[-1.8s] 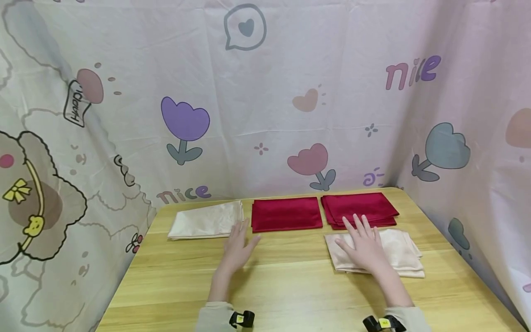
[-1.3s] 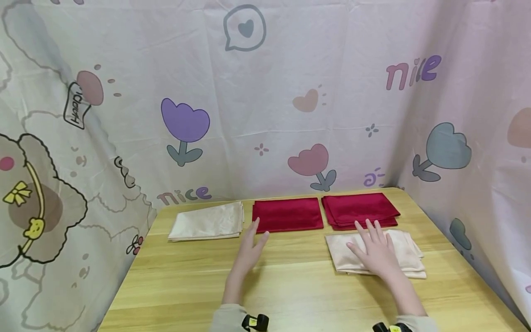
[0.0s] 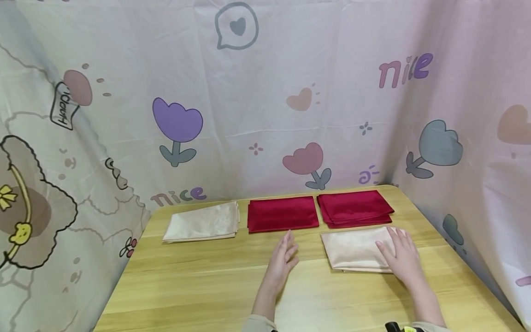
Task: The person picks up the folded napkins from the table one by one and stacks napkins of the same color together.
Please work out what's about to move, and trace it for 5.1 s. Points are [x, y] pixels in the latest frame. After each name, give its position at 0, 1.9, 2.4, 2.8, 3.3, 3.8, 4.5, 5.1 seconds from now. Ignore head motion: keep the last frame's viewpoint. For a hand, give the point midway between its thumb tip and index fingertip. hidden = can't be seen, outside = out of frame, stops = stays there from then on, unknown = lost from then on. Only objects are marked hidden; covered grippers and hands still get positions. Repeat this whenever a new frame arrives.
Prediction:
left hand: [282, 236] [317, 246] [319, 248] [316, 248] [321, 251] stops

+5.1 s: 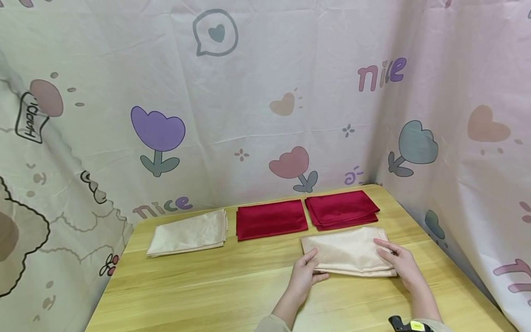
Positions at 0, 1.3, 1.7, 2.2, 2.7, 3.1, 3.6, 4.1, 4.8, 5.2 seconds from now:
folded cream satin napkin: [348, 251] [341, 247] [337, 245] [333, 244] [326, 243] [320, 240] [312, 237] [301, 235] [287, 235] [280, 236]
left hand: [313, 257] [309, 254] [305, 253] [300, 250] [292, 246] [286, 242] [277, 241] [267, 239] [253, 239] [247, 240]
right hand: [371, 245] [366, 243] [364, 244] [360, 244] [352, 243] [347, 241] [338, 238] [326, 235] [311, 235] [304, 236]

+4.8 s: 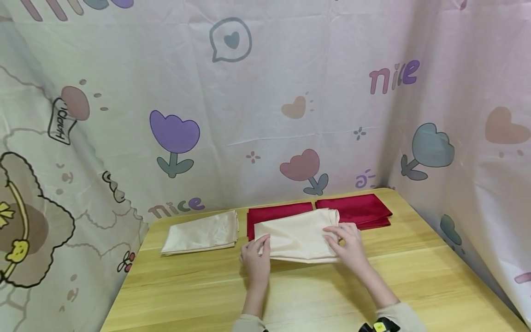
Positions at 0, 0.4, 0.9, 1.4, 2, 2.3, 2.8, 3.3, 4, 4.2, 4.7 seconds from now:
folded cream satin napkin: [298, 236] [291, 237] [283, 237] [277, 237] [273, 238] [269, 238] [263, 237] [255, 234] [246, 231] [242, 230] [235, 228]
left hand: [264, 240] [258, 240] [249, 240] [243, 240] [239, 239] [235, 238] [228, 239] [220, 239] [209, 237] [206, 237] [199, 235]
right hand: [322, 236] [314, 238] [305, 238] [299, 239] [294, 240] [290, 240] [285, 240] [277, 237] [266, 234] [264, 234] [258, 231]

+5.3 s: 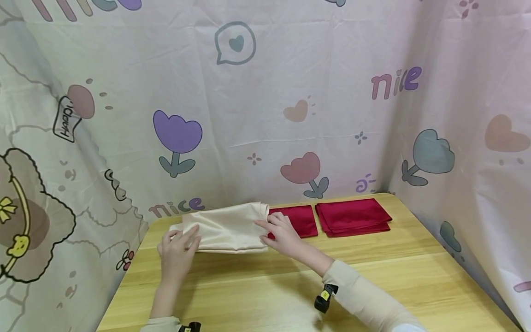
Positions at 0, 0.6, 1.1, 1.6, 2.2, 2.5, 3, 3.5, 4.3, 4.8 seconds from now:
folded cream satin napkin: [227, 228] [221, 228] [215, 228] [209, 226] [204, 225] [201, 225] [199, 225] stops
left hand: [191, 234] [184, 234] [178, 235] [173, 233] [167, 233] [165, 231] [163, 230] [161, 232] [161, 233] [166, 236]
right hand: [251, 232] [244, 233] [238, 232] [232, 229] [226, 227] [223, 227] [221, 226] stops

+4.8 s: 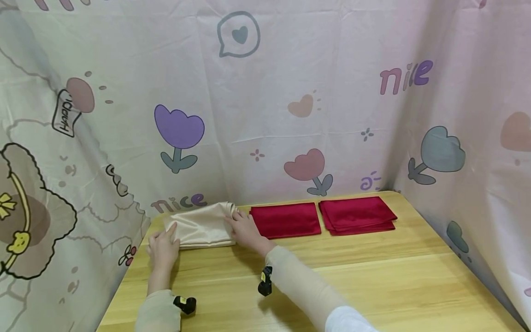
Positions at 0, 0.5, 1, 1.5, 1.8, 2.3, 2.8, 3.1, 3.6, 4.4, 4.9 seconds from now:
right hand: [220, 226] [220, 226] [222, 226] [223, 226] [224, 226] [224, 227] [226, 227] [226, 228] [228, 227] [236, 225] [240, 227]

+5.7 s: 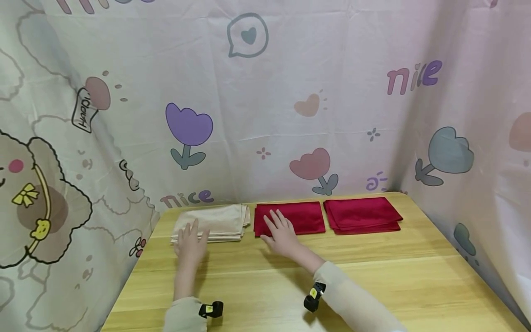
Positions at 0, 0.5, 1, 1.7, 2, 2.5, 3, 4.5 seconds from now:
left hand: [194, 225] [209, 224] [222, 223] [241, 231] [244, 230] [245, 226] [246, 226] [252, 227]
right hand: [257, 228] [272, 227] [284, 226] [312, 222] [318, 221] [321, 217] stops

